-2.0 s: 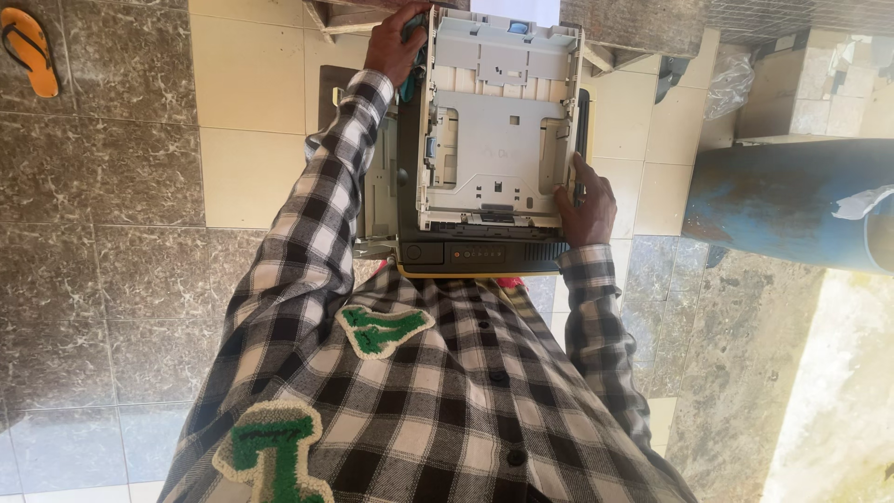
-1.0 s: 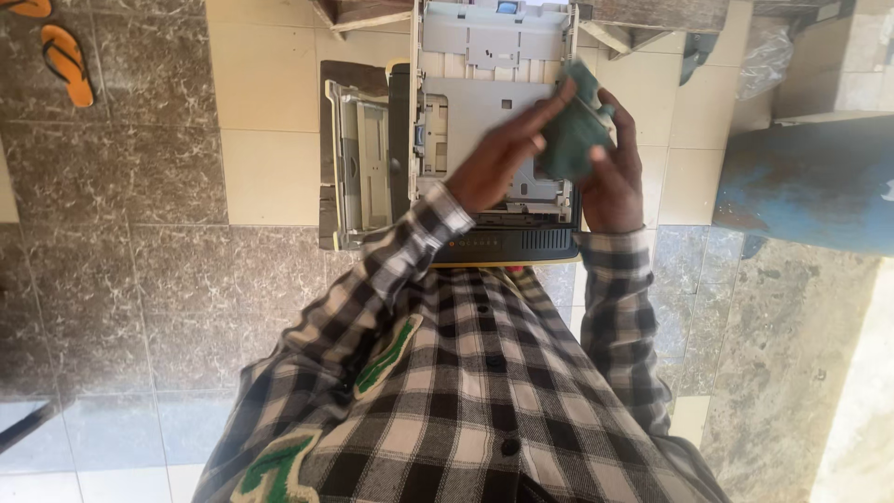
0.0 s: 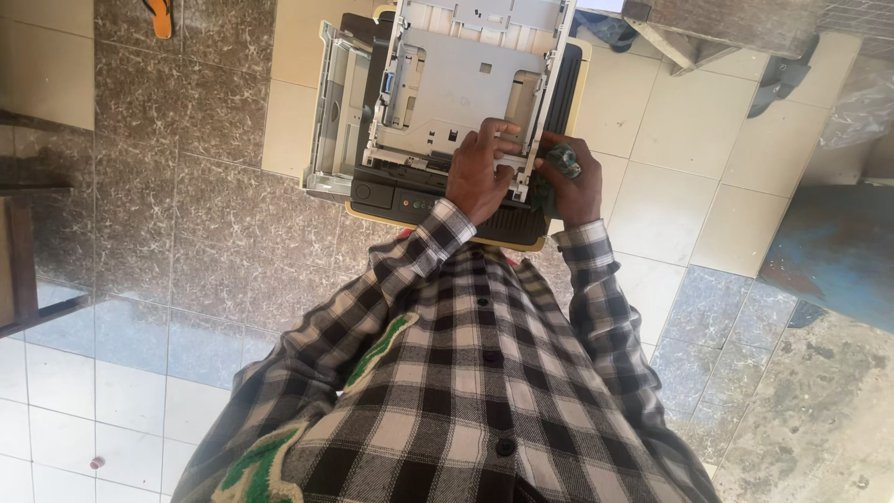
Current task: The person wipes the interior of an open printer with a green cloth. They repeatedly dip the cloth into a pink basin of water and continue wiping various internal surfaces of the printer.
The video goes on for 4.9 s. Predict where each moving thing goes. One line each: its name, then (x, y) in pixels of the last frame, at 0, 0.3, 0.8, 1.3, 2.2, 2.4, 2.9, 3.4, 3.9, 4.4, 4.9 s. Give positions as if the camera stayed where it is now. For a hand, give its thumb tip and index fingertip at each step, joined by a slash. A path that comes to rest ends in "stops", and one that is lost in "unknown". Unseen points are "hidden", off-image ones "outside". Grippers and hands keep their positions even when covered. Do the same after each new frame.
green cloth: (557, 170) (558, 171) (564, 166) (566, 149) (567, 138) (566, 137) (564, 132) (566, 132) (565, 130) (560, 133) (562, 137)
left hand: (506, 165)/(513, 129) (511, 168)/(515, 132) (528, 144)/(528, 115) (546, 141)/(540, 90) (547, 130)/(542, 86) (545, 129)/(545, 88) (544, 130)/(543, 87) (544, 131)/(545, 86) (542, 133)/(543, 92) (404, 62)/(376, 24) (412, 40)/(398, 31)
right hand: (539, 165)/(547, 140) (541, 163)/(549, 138) (544, 168)/(552, 142) (546, 150)/(562, 105) (551, 137)/(559, 99) (551, 136)/(558, 97) (547, 133)/(560, 95) (548, 136)/(561, 98) (546, 138)/(556, 102) stops

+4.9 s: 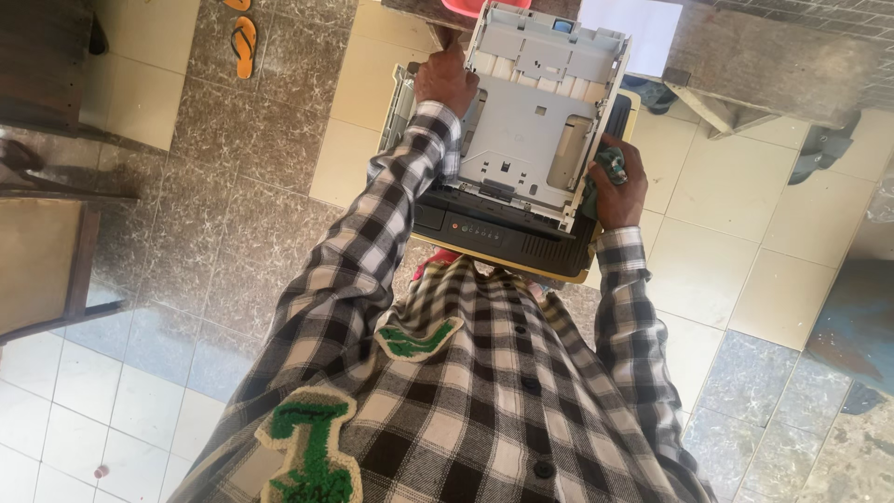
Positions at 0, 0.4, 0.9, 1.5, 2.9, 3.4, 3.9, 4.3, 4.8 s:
left hand: (471, 74)/(459, 65) (453, 137)/(446, 111) (449, 134)/(438, 118) (458, 114)/(450, 98) (458, 126)/(450, 97) (432, 154)/(431, 147) stops

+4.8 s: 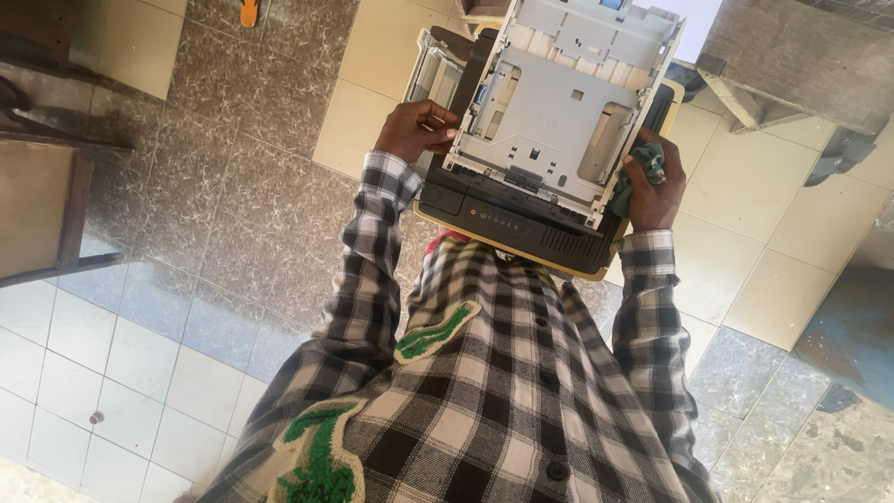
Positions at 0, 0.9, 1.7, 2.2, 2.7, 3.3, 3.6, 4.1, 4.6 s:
green cloth: (644, 168) (646, 166) (644, 166) (644, 165) (643, 167) (643, 161) (588, 79) (530, 109) (513, 87)
left hand: (453, 130)/(454, 120) (480, 121)/(477, 100) (546, 176)/(547, 145) (542, 175)/(548, 132) (562, 203)/(543, 152) (543, 191)/(542, 139) (532, 219)/(535, 151) (525, 198)/(533, 160) (516, 230)/(520, 163)
right hand: (630, 161)/(642, 133) (629, 161)/(645, 132) (627, 160)/(642, 131) (626, 160)/(641, 131) (626, 158)/(642, 130) (640, 132)/(652, 125) (574, 94)/(595, 64) (540, 129)/(549, 104) (539, 113)/(515, 93)

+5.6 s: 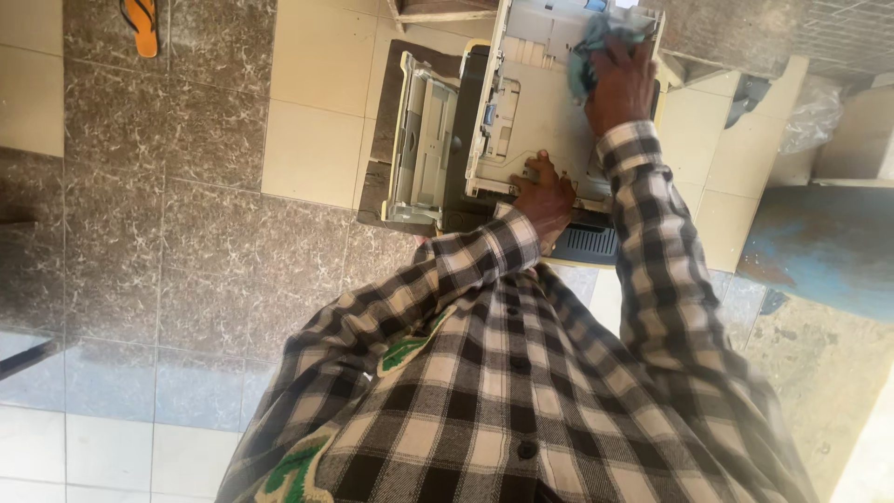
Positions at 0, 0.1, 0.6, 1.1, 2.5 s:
green cloth: (598, 50) (574, 66) (564, 29) (619, 40) (631, 29)
left hand: (556, 207)/(548, 188) (563, 204)/(552, 184) (555, 201)/(550, 187) (557, 231)/(569, 170) (554, 209)/(563, 178)
right hand: (587, 100)/(580, 70) (568, 113)/(560, 82) (544, 74)/(534, 43) (592, 78)/(581, 46) (605, 48)/(616, 20)

